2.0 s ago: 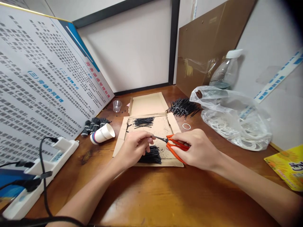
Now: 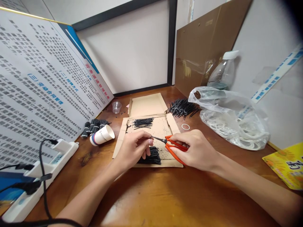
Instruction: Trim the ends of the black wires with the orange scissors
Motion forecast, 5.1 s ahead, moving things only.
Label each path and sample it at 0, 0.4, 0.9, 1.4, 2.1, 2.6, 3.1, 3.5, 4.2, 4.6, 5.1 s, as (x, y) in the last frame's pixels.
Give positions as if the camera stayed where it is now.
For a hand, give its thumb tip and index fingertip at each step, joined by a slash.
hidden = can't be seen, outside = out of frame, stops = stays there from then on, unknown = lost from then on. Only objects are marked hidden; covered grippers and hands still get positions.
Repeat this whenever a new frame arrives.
orange-handled scissors: (171, 144) (171, 144) (171, 145) (170, 144) (170, 145) (171, 140) (171, 137) (172, 137) (171, 140) (169, 146) (169, 145)
short black wire: (151, 137) (151, 137) (151, 138) (150, 137) (150, 138) (144, 137) (144, 123) hidden hidden hidden hidden
left hand: (153, 140)/(153, 144) (153, 141)/(152, 144) (154, 141)/(151, 144) (154, 141)/(152, 144) (153, 142)/(150, 144) (146, 138)/(145, 141) (142, 124)/(143, 124) (139, 143)/(140, 146) (145, 141)/(146, 143) (147, 140)/(147, 143) (150, 141)/(148, 143)
right hand: (170, 144)/(171, 147) (170, 145)/(171, 147) (171, 144)/(171, 147) (171, 143)/(170, 147) (171, 144)/(171, 147) (171, 140)/(171, 142) (170, 136)/(173, 141) (171, 136)/(173, 140) (170, 141)/(172, 143) (170, 146)/(168, 147) (169, 146)/(168, 147)

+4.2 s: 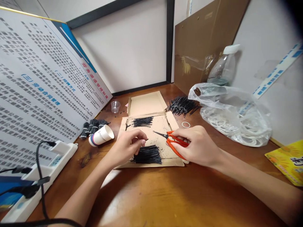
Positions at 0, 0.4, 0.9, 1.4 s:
orange-handled scissors: (171, 139) (169, 145) stops
right hand: (170, 140)/(172, 142) (170, 145)/(168, 147) stops

